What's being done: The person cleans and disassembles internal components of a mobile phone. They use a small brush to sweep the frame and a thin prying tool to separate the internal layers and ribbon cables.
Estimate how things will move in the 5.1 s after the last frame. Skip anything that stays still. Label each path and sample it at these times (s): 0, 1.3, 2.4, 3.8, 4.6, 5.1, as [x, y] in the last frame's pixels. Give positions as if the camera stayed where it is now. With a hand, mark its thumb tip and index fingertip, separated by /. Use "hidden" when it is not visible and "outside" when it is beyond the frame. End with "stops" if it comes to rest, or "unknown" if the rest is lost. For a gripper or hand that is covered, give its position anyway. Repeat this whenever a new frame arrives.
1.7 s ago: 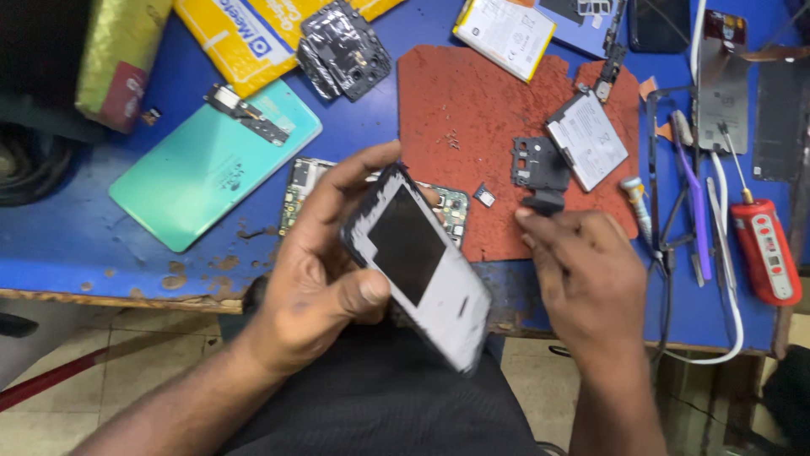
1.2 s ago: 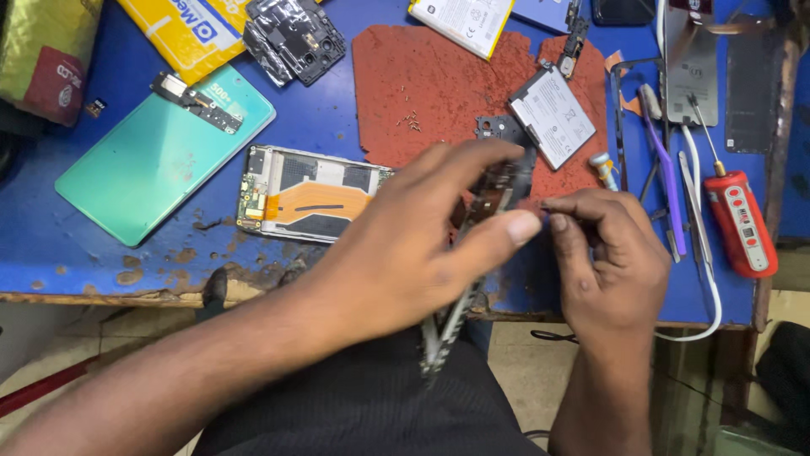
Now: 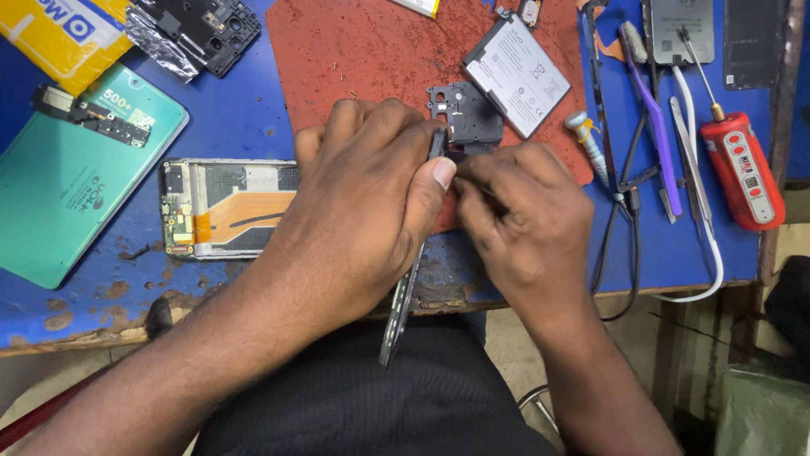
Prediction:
black and silver phone midframe: [413, 253] [409, 251] [404, 258] [405, 257] [442, 243] [415, 219]
thin metal prying blade: [457, 176] [422, 275] [413, 297] [401, 335] [493, 220] [441, 191]
left hand: [446, 171]/[433, 139] [439, 173]/[429, 153] [436, 173]/[428, 145] [438, 176]/[428, 142] [462, 356]/[426, 193] [431, 322]/[403, 185]
right hand: [463, 180]/[467, 164] [437, 285]/[434, 269] [427, 306]/[428, 294] [426, 351]/[421, 341] [501, 241]/[504, 230] [458, 196]/[460, 183]

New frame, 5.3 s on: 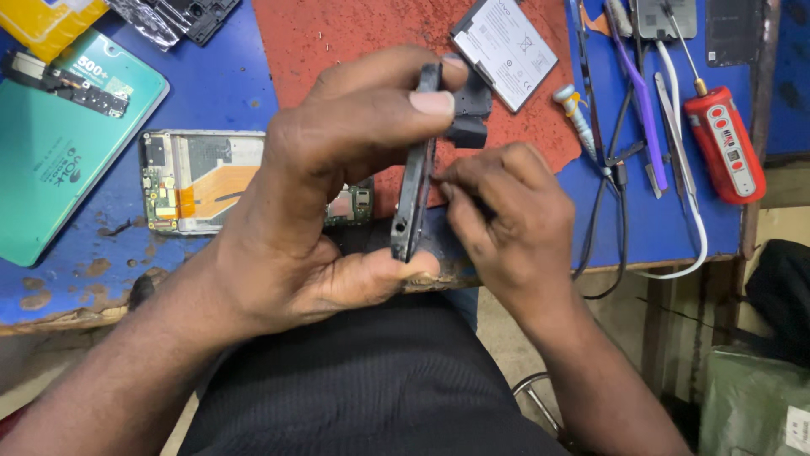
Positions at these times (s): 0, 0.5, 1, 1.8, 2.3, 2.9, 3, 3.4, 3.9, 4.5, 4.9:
black and silver phone midframe: [419, 165] [415, 167] [408, 189] [407, 246] [420, 234] [424, 234] [423, 234] [421, 234] [381, 207] [336, 223] [288, 231]
thin metal prying blade: [437, 180] [443, 164] [426, 237] [431, 227] [439, 202] [409, 314] [403, 331] [447, 284] [499, 227] stops
purple toothbrush: [639, 91] [639, 91] [639, 91] [639, 91] [639, 91] [639, 91] [639, 91] [639, 91] [686, 87] [345, 145] [422, 59]
left hand: [425, 268]/[399, 127] [430, 275]/[389, 130] [427, 289]/[402, 146] [430, 340]/[422, 260] [413, 325]/[381, 375] [409, 326]/[378, 371] [411, 319]/[381, 368] [406, 316]/[372, 334] [306, 328]/[225, 36] [140, 161]/[337, 9] [26, 171]/outside
right hand: [452, 187]/[455, 170] [459, 174]/[463, 161] [443, 245]/[445, 226] [450, 233]/[455, 220] [455, 209]/[461, 197] [423, 331]/[427, 312] [417, 343]/[422, 329] [464, 260]/[471, 250] [683, 140]/[713, 104] [446, 197]/[460, 181] [474, 138]/[484, 105]

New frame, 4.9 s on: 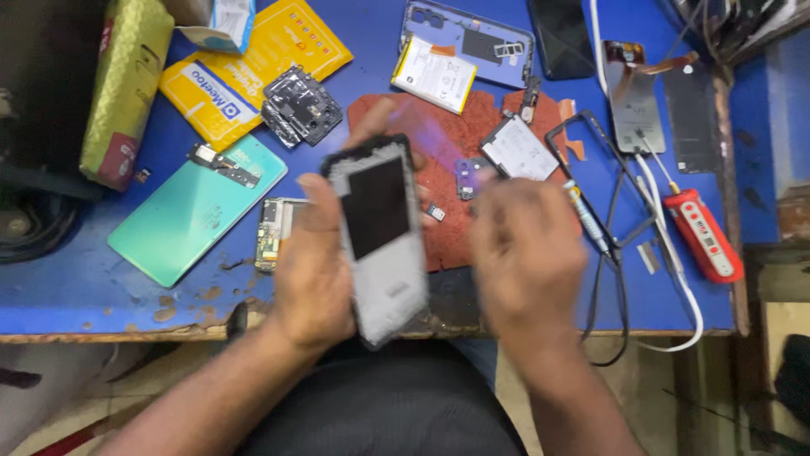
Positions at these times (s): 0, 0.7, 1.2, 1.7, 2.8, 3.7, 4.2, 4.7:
black and silver phone midframe: [378, 238] [304, 132] [259, 118] [200, 122] [210, 143] [292, 140] [222, 133] [365, 198]
purple toothbrush: [453, 158] [491, 221] [391, 286] [374, 298] [397, 231] [365, 263] [370, 279] [369, 208]
left hand: [302, 181]/[385, 111] [179, 92]/[269, 25] [98, 70]/[262, 56] [52, 68]/[212, 40] [22, 105]/[170, 51] [119, 83]/[260, 41] [92, 89]/[246, 35] [237, 159]/[344, 83]
right hand: [488, 205]/[493, 183] [499, 265]/[503, 247] [436, 313]/[427, 284] [415, 313]/[410, 291] [433, 262]/[431, 242] [403, 298]/[402, 274] [405, 303]/[403, 279] [409, 276]/[402, 255]

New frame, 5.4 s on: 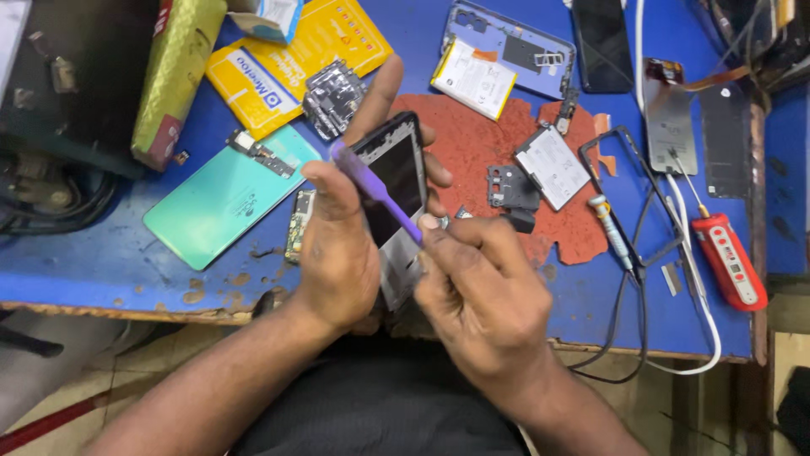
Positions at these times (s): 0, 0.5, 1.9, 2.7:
black and silver phone midframe: [394, 206] [382, 216] [372, 166] [423, 217]
purple toothbrush: [390, 205] [491, 134] [369, 213] [606, 212]
left hand: [304, 180]/[384, 72] [279, 157]/[380, 69] [232, 101]/[349, 49] [347, 124]/[430, 105]
right hand: [442, 244]/[447, 228] [494, 196]/[499, 174] [416, 268]/[415, 245] [624, 251]/[628, 237]

